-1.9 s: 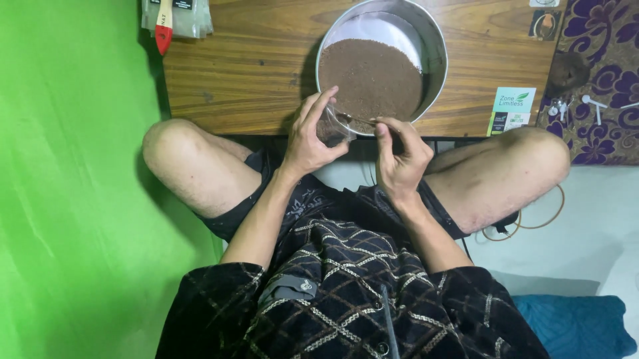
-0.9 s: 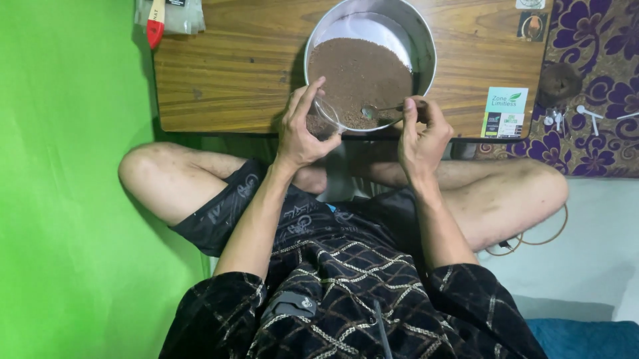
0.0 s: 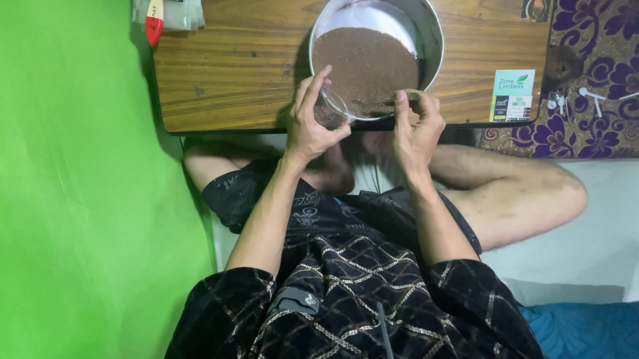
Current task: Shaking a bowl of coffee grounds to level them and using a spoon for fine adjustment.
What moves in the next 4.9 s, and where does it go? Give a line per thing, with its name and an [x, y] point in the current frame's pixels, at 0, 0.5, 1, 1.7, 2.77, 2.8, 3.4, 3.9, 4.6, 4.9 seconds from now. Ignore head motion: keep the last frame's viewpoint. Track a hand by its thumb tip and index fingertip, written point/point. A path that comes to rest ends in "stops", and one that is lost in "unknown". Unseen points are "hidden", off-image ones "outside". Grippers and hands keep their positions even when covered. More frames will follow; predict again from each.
small metal spoon: [381, 103] [385, 99] [396, 95] [352, 118] [384, 103] [384, 103] [382, 109] [396, 102] [382, 109] [382, 106]
clear plastic pouch of coffee grounds: [332, 109] [330, 110] [328, 112] [327, 118] [320, 106] stops
left hand: [348, 122]/[329, 67] [347, 124]/[329, 67] [343, 125]/[328, 69] [343, 129]/[327, 77] [340, 114]/[311, 66] stops
right hand: [401, 94]/[395, 98] [405, 91]/[398, 94] [424, 84]/[414, 89] [364, 117]/[362, 114] [407, 96]/[400, 96] [407, 96]/[400, 97] [405, 98]/[400, 99] [418, 95]/[414, 93] [400, 97]/[395, 99] [399, 94]/[394, 98]

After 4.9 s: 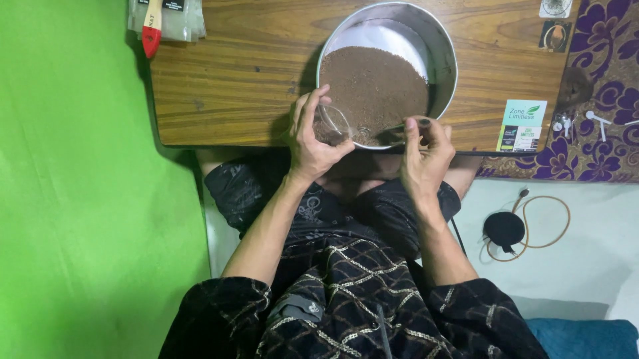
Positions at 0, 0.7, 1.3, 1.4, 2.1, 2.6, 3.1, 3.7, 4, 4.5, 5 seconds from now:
small metal spoon: [392, 130] [406, 125] [389, 167] [404, 156] [392, 137] [390, 131] [387, 135] [400, 136] [389, 149] [371, 158] [403, 126]
clear plastic pouch of coffee grounds: [332, 125] [339, 147] [345, 168] [342, 171] [333, 173] [320, 160] [326, 157] [331, 156] [333, 157] [334, 157] [320, 148]
left hand: [350, 133]/[327, 86] [355, 155]/[340, 110] [373, 180]/[347, 131] [370, 180]/[344, 134] [360, 183]/[332, 130] [344, 162]/[320, 124] [349, 160]/[330, 120] [349, 158]/[315, 112] [352, 161]/[319, 114] [353, 161]/[321, 113] [346, 152]/[312, 105]
right hand: [410, 119]/[404, 122] [436, 116]/[424, 118] [410, 172]/[406, 168] [437, 161]/[430, 156] [411, 138]/[408, 135] [410, 128]/[407, 126] [404, 132]/[400, 132] [434, 136]/[426, 136] [418, 147]/[412, 147] [391, 161]/[388, 158] [430, 130]/[425, 128]

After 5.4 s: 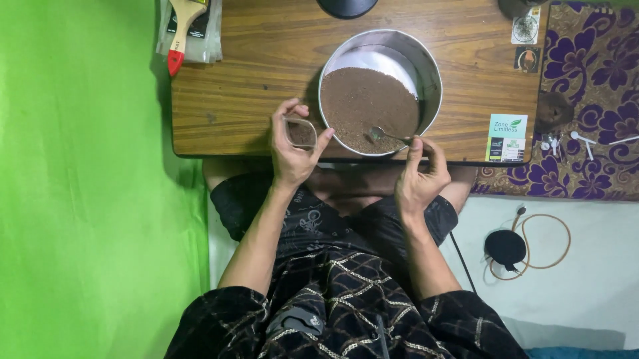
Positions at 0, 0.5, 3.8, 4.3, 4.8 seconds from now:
small metal spoon: [395, 138] [396, 136] [393, 138] [404, 135] [417, 134]
clear plastic pouch of coffee grounds: [301, 133] [319, 123] [307, 128] [307, 128] [315, 138]
left hand: [333, 130]/[297, 101] [352, 132]/[312, 88] unknown
right hand: [417, 138]/[412, 137] [418, 138]/[413, 135] [415, 137]/[411, 135] [428, 133]/[423, 132] [441, 127]/[436, 131]

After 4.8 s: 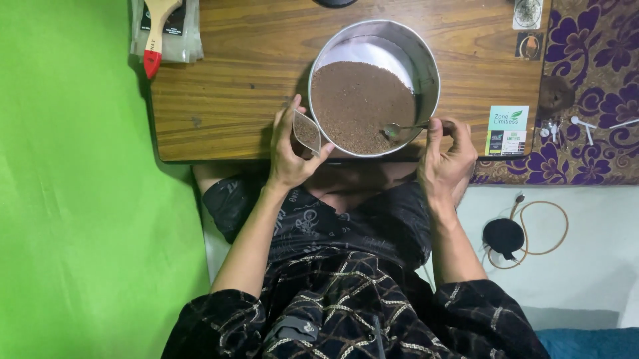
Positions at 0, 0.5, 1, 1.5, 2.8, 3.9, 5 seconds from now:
small metal spoon: [411, 127] [410, 133] [398, 138] [399, 136] [373, 131] [357, 133] [360, 127]
clear plastic pouch of coffee grounds: [306, 135] [314, 140] [315, 143] [319, 141] [313, 140] stops
left hand: [334, 144]/[300, 99] [340, 149]/[306, 102] [340, 153]/[307, 106] [343, 155]/[306, 106] [329, 147]/[303, 111] stops
right hand: [436, 120]/[431, 123] [429, 119]/[426, 129] [417, 122]/[414, 132] [422, 123]/[417, 129] [396, 125]/[393, 128] [369, 124]/[370, 124] [375, 115]/[373, 118]

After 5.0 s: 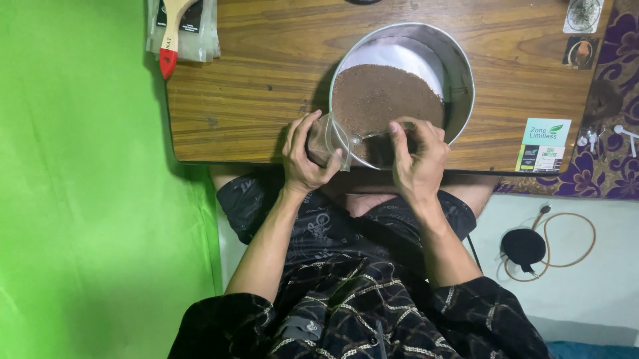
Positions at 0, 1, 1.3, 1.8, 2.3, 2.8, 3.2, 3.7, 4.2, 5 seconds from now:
small metal spoon: [377, 135] [405, 130] [389, 142] [410, 145] [393, 145] [391, 147] [417, 133] [373, 151] [397, 148] [394, 153]
right hand: [394, 124]/[391, 127] [429, 122]/[420, 124] [412, 143]/[411, 142] [437, 141]/[431, 141] [414, 140]/[412, 140] [413, 142]/[410, 141] [442, 127]/[433, 128] [391, 152]/[392, 150] [421, 140]/[417, 141] [413, 149]/[411, 148]

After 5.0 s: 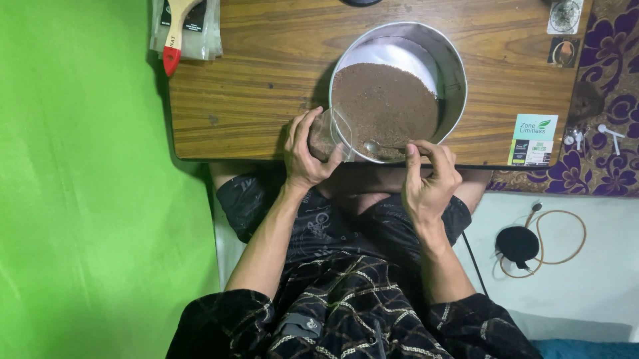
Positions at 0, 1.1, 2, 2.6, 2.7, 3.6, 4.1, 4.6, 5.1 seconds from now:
small metal spoon: [393, 149] [388, 136] [406, 124] [396, 138] [392, 137] [381, 129] [387, 121] [419, 113] [356, 138]
left hand: [343, 145]/[322, 110] [344, 146]/[324, 110] [346, 146]/[325, 109] [343, 147]/[322, 110] [343, 146]/[323, 109] [343, 146]/[324, 110] [344, 146]/[324, 110] [345, 146]/[324, 108] [349, 160]/[318, 101]
right hand: [411, 144]/[410, 144] [403, 124]/[401, 126] [432, 117]/[422, 116] [421, 130]/[415, 128] [413, 131]/[409, 129] [393, 120]/[390, 124] [401, 107]/[395, 114] [450, 96]/[436, 103] [364, 137]/[361, 133]

